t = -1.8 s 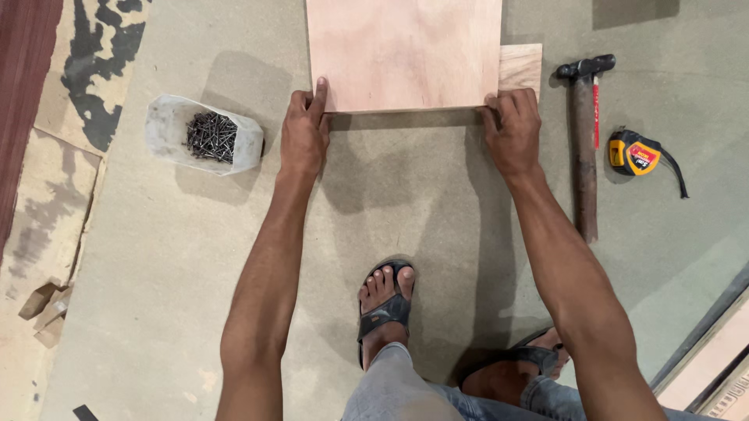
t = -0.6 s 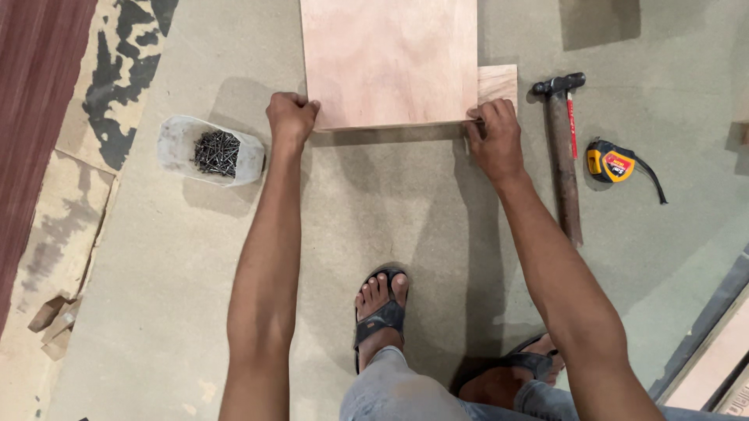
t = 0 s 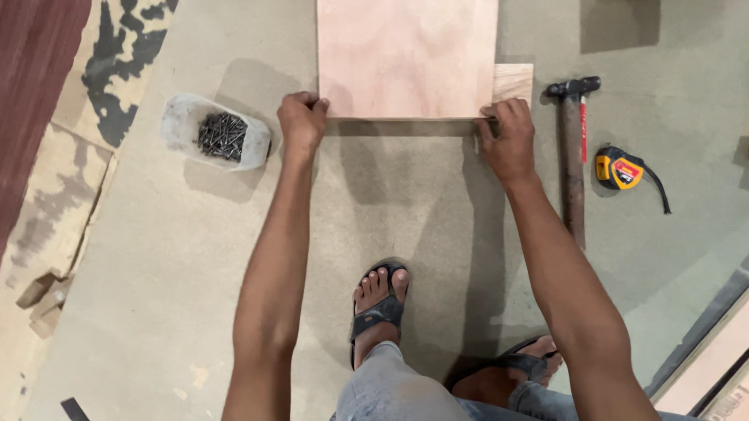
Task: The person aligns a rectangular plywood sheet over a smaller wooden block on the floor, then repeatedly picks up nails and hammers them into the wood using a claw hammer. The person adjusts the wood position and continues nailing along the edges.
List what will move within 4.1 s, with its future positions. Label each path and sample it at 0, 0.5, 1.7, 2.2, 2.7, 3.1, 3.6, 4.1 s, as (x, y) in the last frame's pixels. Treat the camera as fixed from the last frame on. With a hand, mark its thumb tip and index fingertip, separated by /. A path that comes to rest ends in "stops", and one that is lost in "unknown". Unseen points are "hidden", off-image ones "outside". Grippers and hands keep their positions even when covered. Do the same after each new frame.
rectangular plywood sheet: (407, 56) (391, 48) (367, 34) (372, 54) (388, 70) (399, 73) (409, 75) (391, 76)
small wooden block: (514, 84) (508, 82) (501, 83) (491, 86) (502, 84) (508, 91) (516, 92) (497, 105)
left hand: (324, 98)/(318, 98) (329, 129)/(325, 115) (304, 112)/(315, 105) (314, 121)/(321, 111) (324, 132)/(315, 108) (331, 127)/(320, 115) (329, 128)/(326, 117) (337, 176)/(326, 148)
right hand: (478, 122)/(488, 111) (484, 119)/(490, 116) (482, 124)/(486, 120) (466, 123)/(471, 117) (475, 124)/(476, 114) (476, 127)/(481, 116) (483, 128)/(490, 118) (449, 153)/(471, 117)

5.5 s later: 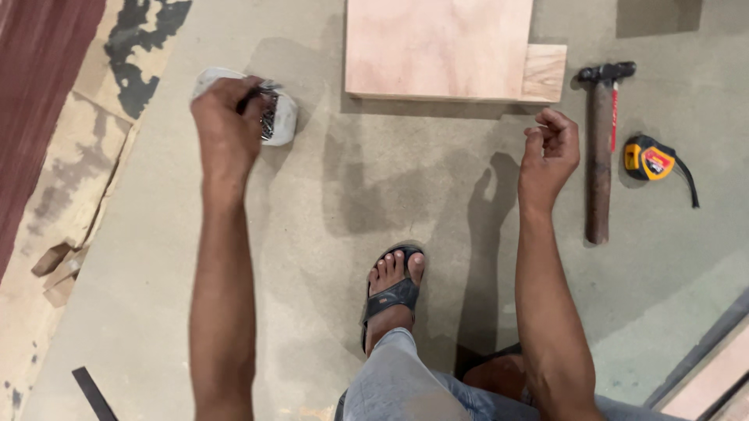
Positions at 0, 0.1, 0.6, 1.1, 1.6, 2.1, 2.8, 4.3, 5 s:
wooden-handled hammer: (600, 143) (600, 143) (600, 143) (600, 143) (592, 146) (581, 168) (602, 155) (683, 245) (557, 163)
handful of steel nails: (262, 94) (317, 106) (470, 174) (468, 183) stops
left hand: (263, 101)/(261, 85) (318, 111)/(317, 96) (450, 170)/(456, 155) (470, 162)/(477, 158) (509, 171)/(514, 162) (519, 117)/(522, 109) stops
right hand: (537, 128)/(544, 111) (540, 132)/(547, 115) (553, 144)/(550, 130) (629, 163)/(641, 145) (560, 165)/(598, 145) (561, 170)/(560, 162) (573, 188)/(585, 177) (588, 228)/(598, 221) (547, 202)/(559, 200)

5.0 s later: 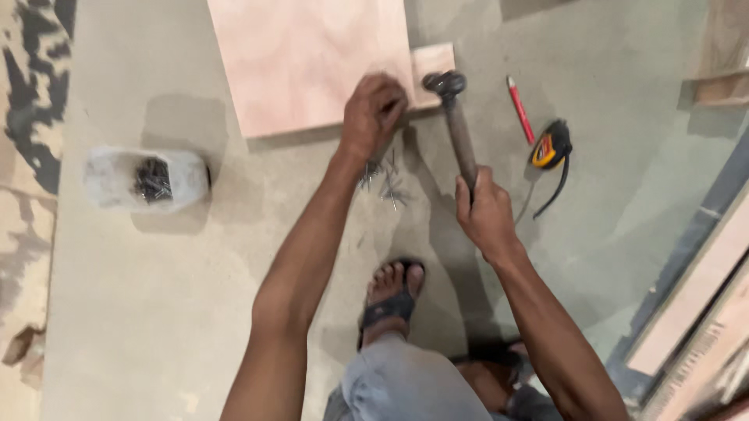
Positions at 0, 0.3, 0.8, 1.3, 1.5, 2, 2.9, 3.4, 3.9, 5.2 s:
small wooden block: (433, 64) (433, 64) (430, 55) (420, 51) (416, 50) (430, 67) stops
wooden-handled hammer: (461, 140) (473, 178) (422, 153) stops
left hand: (401, 104)/(400, 96) (388, 106)/(392, 89) (271, 141)/(243, 94) (268, 139)/(244, 96) (269, 140)/(246, 97) (269, 136)/(247, 96) (266, 142)/(248, 99) (259, 151)/(225, 116) (252, 138)/(245, 117) (255, 135)/(250, 124)
right hand: (456, 183)/(468, 178) (481, 212)/(498, 199) (401, 114)/(404, 53) (409, 114)/(394, 51) (410, 116)/(397, 53) (407, 113)/(408, 96) (406, 112)/(411, 99) (405, 113)/(410, 98) (404, 113)/(408, 98) (408, 114)/(412, 102)

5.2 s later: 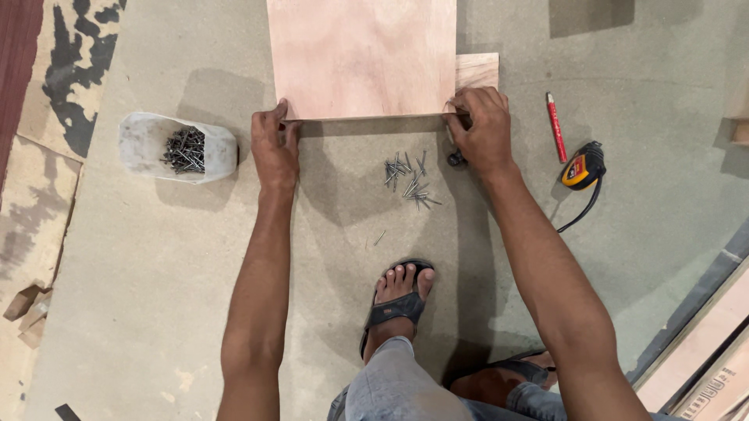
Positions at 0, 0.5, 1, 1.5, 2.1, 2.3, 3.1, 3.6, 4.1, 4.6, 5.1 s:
rectangular plywood sheet: (364, 56) (363, 49) (362, 51) (365, 53) (364, 55) (364, 56) (363, 61) (363, 51) (362, 43) (362, 32) (366, 44)
small wooden block: (477, 72) (485, 65) (485, 63) (475, 74) (471, 75) (472, 76) (479, 75) (489, 84) stops
wooden-handled hammer: (455, 158) (455, 158) (455, 158) (455, 158) (455, 158) (455, 158) (455, 158) (486, 190) (528, 136) (483, 147) (511, 147)
left hand: (291, 115)/(288, 103) (291, 130)/(284, 101) (294, 126)/(283, 98) (293, 126)/(285, 98) (294, 126)/(284, 99) (294, 126)/(284, 98) (427, 124)/(427, 96) (429, 119)/(428, 95) stops
right hand: (448, 116)/(456, 104) (453, 121)/(459, 94) (449, 123)/(455, 91) (446, 122)/(456, 95) (442, 117)/(450, 107) (443, 117)/(450, 108) (445, 121)/(452, 109) (479, 212)/(497, 192) (509, 178)/(515, 171) (488, 194)/(501, 183) (503, 191)/(518, 190)

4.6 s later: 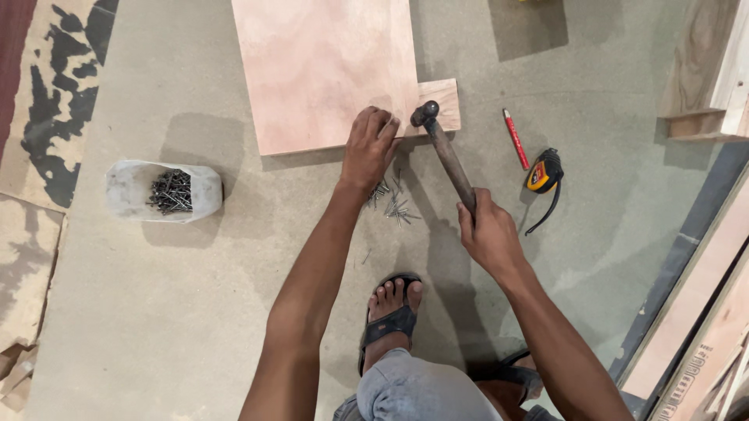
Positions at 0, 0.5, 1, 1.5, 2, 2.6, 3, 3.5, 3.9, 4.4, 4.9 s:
rectangular plywood sheet: (329, 70) (328, 85) (328, 97) (338, 87) (333, 84) (332, 98) (332, 84) (342, 81) (345, 90) (341, 80) (344, 88)
wooden-handled hammer: (451, 164) (473, 163) (508, 145) (516, 148) (526, 181) (461, 165) (448, 163) (462, 164) (454, 172) (466, 145) (482, 135)
left hand: (398, 141)/(396, 119) (398, 142)/(396, 122) (403, 147)/(393, 120) (392, 143)/(398, 117) (378, 168)/(392, 133) (378, 167)/(393, 133) (378, 166)/(393, 130) (372, 166)/(394, 128) (391, 165)/(397, 131) (388, 159)/(393, 129) (427, 138)/(391, 90)
right hand: (461, 206)/(471, 196) (473, 202)/(487, 200) (491, 197)/(500, 194) (508, 199)/(513, 195) (485, 219)/(487, 219) (456, 210)/(469, 204) (461, 205)/(472, 201) (460, 200)/(470, 194) (452, 201)/(465, 195) (462, 191)/(474, 184) (473, 166)/(492, 154)

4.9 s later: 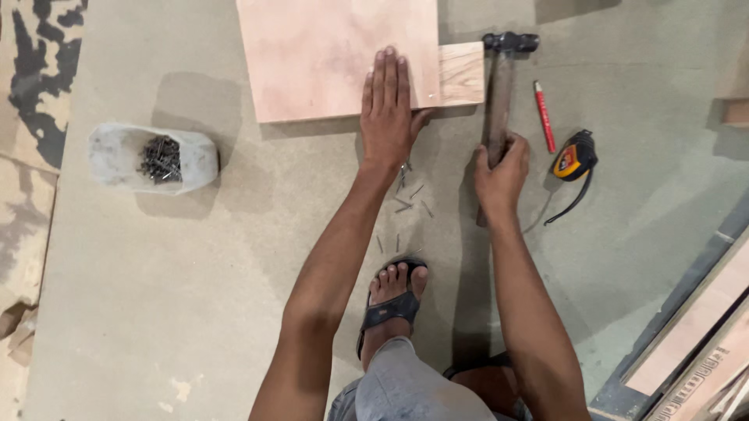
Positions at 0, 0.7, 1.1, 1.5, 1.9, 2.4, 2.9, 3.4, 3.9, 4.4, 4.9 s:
rectangular plywood sheet: (342, 56) (334, 56) (324, 70) (319, 67) (299, 61) (320, 80) (297, 59) stops
small wooden block: (461, 74) (461, 74) (461, 74) (461, 74) (449, 83) (460, 59) stops
wooden-handled hammer: (497, 117) (493, 113) (470, 122) (436, 109) (436, 109) (436, 109) (481, 115) (372, 155) (289, 167) (159, 161) (144, 184)
left hand: (435, 114)/(399, 58) (374, 115)/(321, 57) (296, 124)/(276, 72) (253, 119)/(279, 78) (259, 128)/(271, 87) (273, 122)/(291, 81) (385, 179)/(388, 173) (276, 119)/(272, 110) (278, 110)/(275, 102) (282, 113)/(274, 107) (285, 113)/(279, 106)
right hand: (483, 149)/(505, 136) (485, 146)/(508, 135) (480, 136)/(513, 114) (422, 147)/(426, 122) (431, 121)/(461, 78) (444, 147)/(452, 124) (496, 140)/(523, 126) (427, 152)/(436, 155) (375, 172)/(384, 163) (340, 179)/(346, 152) (333, 187)/(339, 168)

